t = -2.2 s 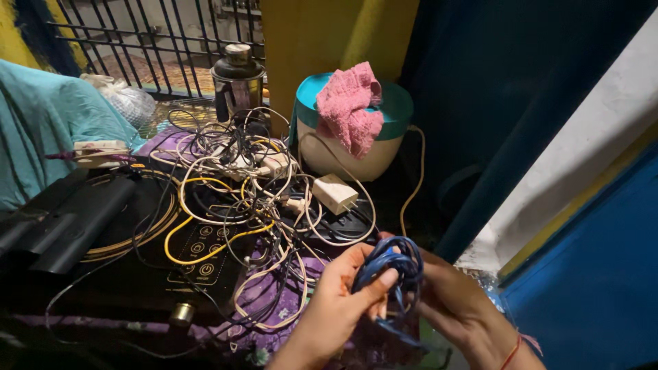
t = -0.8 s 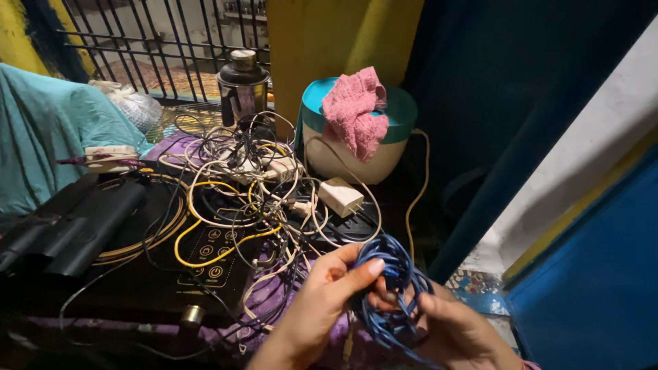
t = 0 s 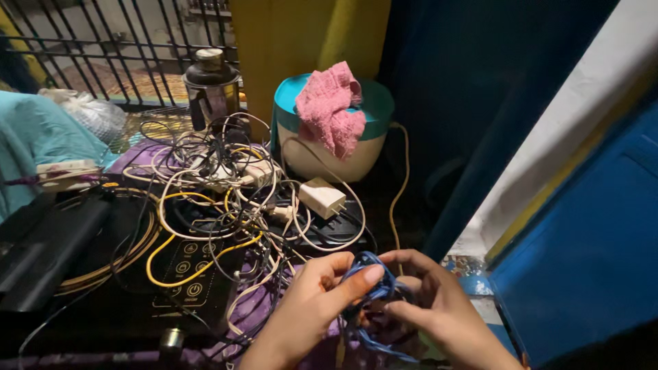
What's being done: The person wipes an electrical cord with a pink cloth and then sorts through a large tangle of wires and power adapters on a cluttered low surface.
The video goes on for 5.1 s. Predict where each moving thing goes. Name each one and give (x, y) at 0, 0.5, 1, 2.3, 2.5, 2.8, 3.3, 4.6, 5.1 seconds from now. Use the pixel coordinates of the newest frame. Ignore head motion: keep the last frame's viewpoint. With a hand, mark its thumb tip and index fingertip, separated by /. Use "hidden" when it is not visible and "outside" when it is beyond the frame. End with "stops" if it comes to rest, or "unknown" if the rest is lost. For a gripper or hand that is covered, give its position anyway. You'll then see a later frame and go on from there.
coiled blue electrical cord: (374, 298) (371, 280) (370, 267) (344, 264) (339, 262) (340, 255) (348, 245) (377, 242) (367, 263)
left hand: (373, 272)/(379, 285) (369, 279)/(368, 250) (355, 244)/(353, 246) (336, 256)/(329, 232) (325, 258)/(323, 228) (331, 248)/(286, 203) (345, 236)/(239, 218) (384, 253)/(387, 229) (375, 252)/(361, 214)
right hand: (384, 305)/(379, 260) (395, 282)/(392, 251) (391, 271)/(387, 233) (359, 273)/(362, 263) (352, 279)/(356, 267) (357, 261)/(355, 258) (367, 250)/(362, 246) (382, 229)/(372, 235) (382, 254)/(366, 245)

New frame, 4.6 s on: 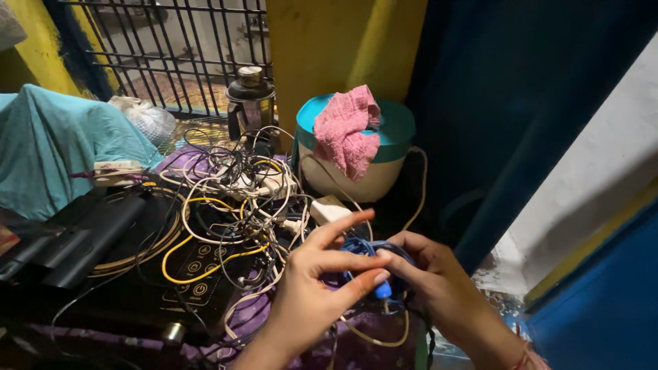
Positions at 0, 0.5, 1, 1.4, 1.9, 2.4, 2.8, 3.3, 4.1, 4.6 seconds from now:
coiled blue electrical cord: (376, 267) (365, 287) (355, 287) (351, 296) (355, 292) (423, 261) (448, 275) (437, 296) (376, 303) (380, 299)
thick white power cord: (409, 222) (409, 222) (409, 222) (409, 222) (409, 222) (409, 222) (397, 261) (392, 259) stops
left hand: (378, 281)/(384, 257) (372, 278)/(364, 237) (364, 293)/(356, 249) (358, 297)/(351, 260) (346, 286)/(355, 253) (413, 278)/(378, 205) (383, 330)/(392, 263) (362, 263)/(367, 275) stops
right hand: (385, 254)/(375, 258) (380, 280)/(368, 268) (368, 318)/(366, 265) (367, 312)/(363, 271) (364, 318)/(357, 268) (452, 263)/(420, 260) (473, 268)/(453, 262) (452, 287)/(440, 284) (384, 291)/(379, 284) (370, 314)/(387, 279)

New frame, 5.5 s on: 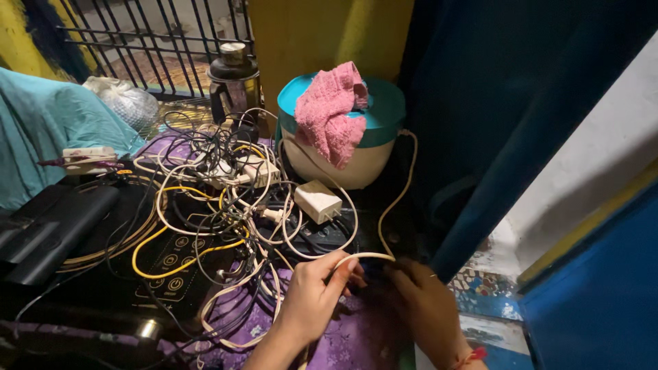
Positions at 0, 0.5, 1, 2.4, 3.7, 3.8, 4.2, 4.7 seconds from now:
thick white power cord: (385, 256) (393, 263) (394, 285) (365, 182) stops
tangle of wires and adapters: (228, 195) (228, 195) (228, 195) (225, 181) (227, 178) (229, 183) (229, 178) (234, 177)
left hand: (353, 258)/(358, 271) (360, 264)/(357, 275) (356, 272)/(350, 261) (201, 152)/(196, 123) (218, 157)/(212, 144) (219, 156)/(214, 144) (218, 154)/(216, 145) (218, 154)/(219, 139)
right hand: (390, 292)/(388, 270) (388, 297)/(392, 272) (404, 292)/(409, 270) (243, 174)/(238, 165) (245, 162)/(246, 158) (242, 161)/(246, 161) (243, 155)/(243, 158) (256, 155)/(251, 156)

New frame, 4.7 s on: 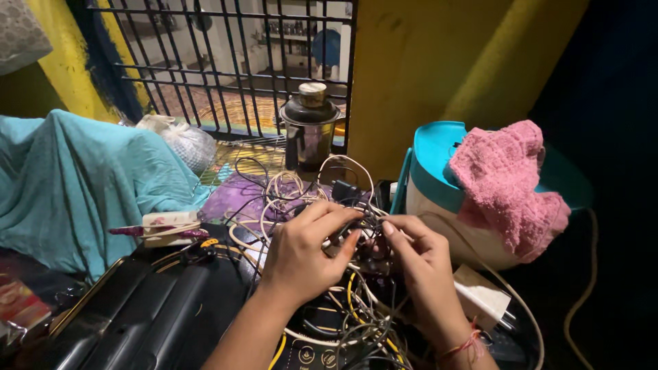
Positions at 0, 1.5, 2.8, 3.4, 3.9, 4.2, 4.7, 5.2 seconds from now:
tangle of wires and adapters: (360, 257) (352, 235) (340, 233) (343, 233) (346, 236) (347, 239) (354, 237) (356, 242)
left hand: (354, 234)/(355, 214) (341, 219)/(354, 175) (318, 202)/(307, 148) (335, 212)/(327, 163) (344, 209)/(339, 194) (342, 208)/(339, 198) (340, 221)/(347, 202) (348, 229)/(359, 209)
right hand: (389, 230)/(376, 227) (372, 217)/(370, 196) (402, 197)/(387, 190) (374, 217)/(372, 205) (381, 209)/(367, 215) (376, 206)/(374, 199) (418, 181)/(408, 184) (377, 209)/(367, 207)

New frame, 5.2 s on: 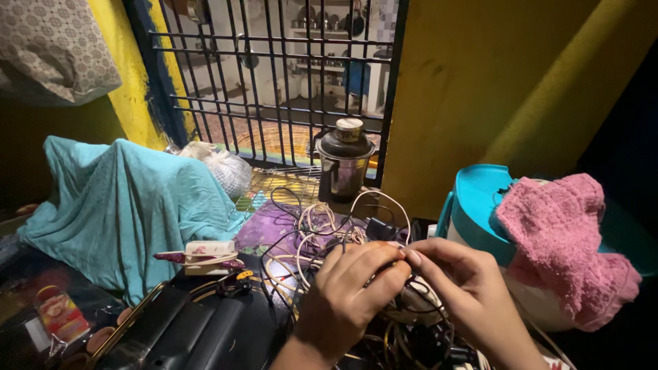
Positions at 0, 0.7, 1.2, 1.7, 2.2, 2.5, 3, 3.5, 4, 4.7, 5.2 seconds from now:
left hand: (390, 281)/(402, 261) (399, 271)/(393, 260) (397, 275)/(397, 260) (394, 267)/(387, 253) (389, 262)/(382, 255) (388, 262)/(383, 256) (387, 261)/(385, 253) (394, 267)/(392, 260) (389, 263)/(385, 258) stops
right hand: (417, 259)/(406, 254) (413, 259)/(409, 257) (431, 257)/(423, 256) (440, 242)/(434, 225) (418, 274)/(405, 259) (412, 272)/(403, 255) (419, 274)/(410, 265) (433, 253)/(435, 235) (437, 264)/(427, 245) (422, 273)/(420, 250) (421, 264)/(409, 232)

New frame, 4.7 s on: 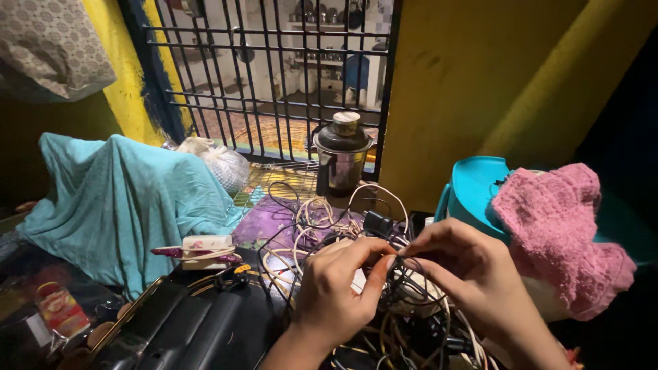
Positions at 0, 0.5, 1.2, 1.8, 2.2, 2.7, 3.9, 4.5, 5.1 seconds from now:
tangle of wires and adapters: (393, 286) (392, 284) (393, 283) (391, 286) (384, 282) (377, 283) (379, 285) (373, 274) (372, 270)
left hand: (388, 259)/(384, 253) (388, 256)/(384, 250) (386, 257)/(380, 250) (384, 256)/(378, 250) (376, 255)/(369, 250) (367, 251)/(360, 240) (378, 254)/(363, 231) (349, 227)/(342, 229) (361, 244)/(356, 236)
right hand: (419, 265)/(418, 241) (418, 255)/(406, 224) (411, 252)/(401, 244) (411, 263)/(396, 255) (418, 264)/(399, 262) (391, 265)/(382, 239) (412, 243)/(402, 234) (463, 214)/(441, 219) (390, 263)/(405, 242)

